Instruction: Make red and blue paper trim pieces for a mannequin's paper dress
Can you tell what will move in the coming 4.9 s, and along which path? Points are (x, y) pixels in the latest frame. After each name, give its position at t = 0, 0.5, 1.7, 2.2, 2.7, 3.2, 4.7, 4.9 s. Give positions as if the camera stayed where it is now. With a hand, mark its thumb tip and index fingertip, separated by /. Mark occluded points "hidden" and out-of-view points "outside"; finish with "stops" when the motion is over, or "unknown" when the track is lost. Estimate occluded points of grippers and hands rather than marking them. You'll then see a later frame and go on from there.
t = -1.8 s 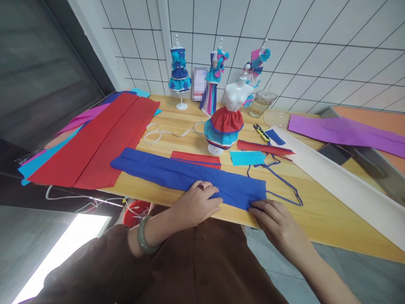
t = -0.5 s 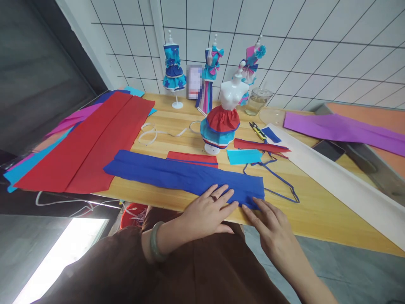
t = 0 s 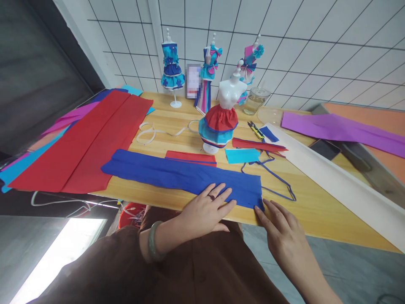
long dark blue paper sheet: (185, 175) (185, 175) (194, 182) stops
left hand: (230, 231)/(236, 203) (228, 231)/(236, 203) (182, 193)/(180, 195) (172, 190)/(166, 193) (171, 191)/(163, 194) (170, 190)/(162, 193) (176, 200)/(183, 196) (176, 200)/(184, 197)
right hand: (272, 226)/(256, 209) (274, 228)/(257, 207) (240, 223)/(236, 205) (238, 224)/(235, 205) (238, 224)/(236, 207) (238, 224)/(237, 207) (226, 223)/(229, 203) (225, 222)/(231, 201)

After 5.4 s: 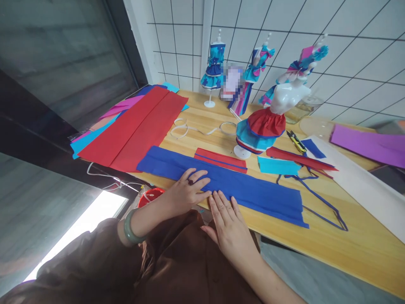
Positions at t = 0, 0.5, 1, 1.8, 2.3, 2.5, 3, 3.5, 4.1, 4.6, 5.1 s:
long dark blue paper sheet: (220, 182) (218, 181) (215, 181) (217, 181) (214, 178) (215, 177) (223, 181) (219, 178) (222, 178) (235, 182) (235, 182)
left hand: (203, 196)/(211, 193) (200, 195)/(211, 193) (198, 194)/(210, 193) (199, 191)/(212, 192) (198, 186)/(212, 188) (198, 186)/(213, 189) (213, 169)/(219, 159) (209, 162)/(213, 152) (195, 187)/(195, 183) (211, 189)/(209, 191) (211, 191)/(209, 191)
right hand: (205, 223)/(208, 199) (221, 230)/(228, 206) (240, 236)/(249, 212) (267, 169)/(266, 162) (240, 152)/(247, 158) (240, 149)/(243, 149) (257, 159)/(256, 156) (276, 207)/(272, 193) (283, 216)/(274, 208) (309, 223)/(300, 214) (235, 215)/(225, 203)

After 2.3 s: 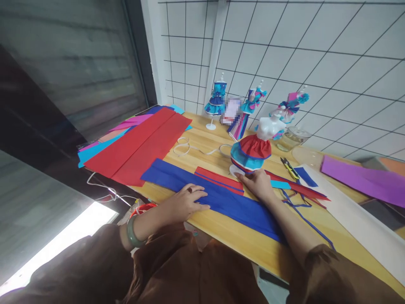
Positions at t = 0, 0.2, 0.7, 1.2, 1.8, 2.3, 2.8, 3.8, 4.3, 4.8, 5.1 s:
long dark blue paper sheet: (212, 198) (213, 197) (220, 202) (217, 198) (219, 198) (232, 204) (232, 204) (233, 204) (234, 204) stops
left hand: (196, 205)/(210, 208) (196, 205)/(210, 209) (212, 189)/(218, 180) (208, 181)/(212, 171) (192, 205)/(193, 202) (208, 209)/(206, 211) (209, 212)/(206, 211) (190, 201)/(185, 202) (185, 200)/(180, 201) (183, 198)/(177, 200) (183, 198)/(176, 199)
right hand: (238, 174)/(245, 180) (238, 171)/(241, 171) (253, 182)/(253, 179) (272, 234)/(267, 218) (279, 245)/(271, 235) (306, 255)/(297, 244) (231, 240)/(222, 226) (224, 235)/(220, 222) (223, 233)/(219, 219) (218, 228)/(216, 214) (217, 228)/(216, 214)

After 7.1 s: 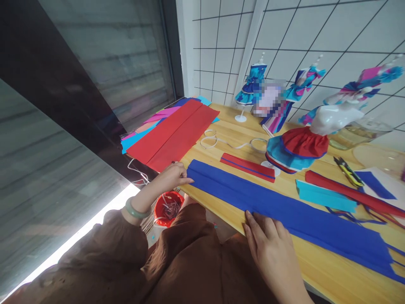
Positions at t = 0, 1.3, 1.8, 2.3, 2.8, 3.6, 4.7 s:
long dark blue paper sheet: (271, 206) (273, 205) (271, 205) (273, 207) (265, 201) (262, 201) (257, 199)
left hand: (194, 182)/(184, 181) (239, 236)/(242, 208) (222, 224)/(222, 194) (204, 208)/(200, 178) (233, 240)/(239, 205) (229, 231)/(238, 205) (227, 220)/(239, 206)
right hand: (245, 227)/(247, 212) (247, 227)/(246, 212) (247, 226)/(247, 212) (246, 226)/(246, 211) (249, 227)/(248, 212) (282, 253)/(280, 231) (332, 275)/(342, 253)

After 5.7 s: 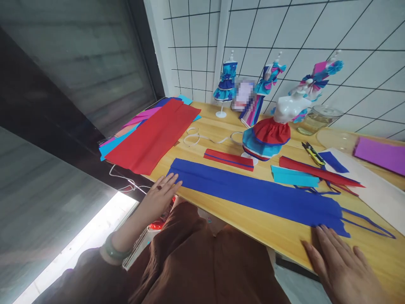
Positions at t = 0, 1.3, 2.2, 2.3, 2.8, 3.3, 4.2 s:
long dark blue paper sheet: (250, 193) (246, 193) (264, 197) (269, 194) (285, 187) (300, 188) (300, 184)
left hand: (170, 194)/(182, 183) (199, 172)/(194, 173) (203, 172)/(207, 169) (207, 176)/(212, 171) (271, 214)/(270, 213) (307, 212)/(312, 205) (298, 174)/(307, 173)
right hand: (307, 257)/(309, 229) (296, 193)/(287, 192) (319, 199)/(311, 199) (330, 196)/(321, 194) unknown

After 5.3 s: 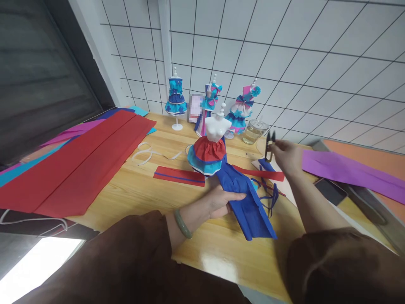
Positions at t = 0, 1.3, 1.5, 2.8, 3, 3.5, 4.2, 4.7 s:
long dark blue paper sheet: (244, 197) (238, 181) (236, 179) (232, 175) (233, 176) stops
black and yellow scissors: (270, 145) (275, 202) (274, 204) (271, 212) stops
left hand: (250, 198)/(249, 187) (257, 193)/(248, 183) (252, 186)/(241, 176) (242, 178)/(232, 169) (244, 180)/(234, 171) (247, 183)/(236, 173) stops
right hand: (268, 145)/(267, 142) (253, 200)/(260, 209) (252, 203)/(259, 211) (265, 198)/(256, 209) (265, 198)/(258, 211) (263, 198)/(258, 213) stops

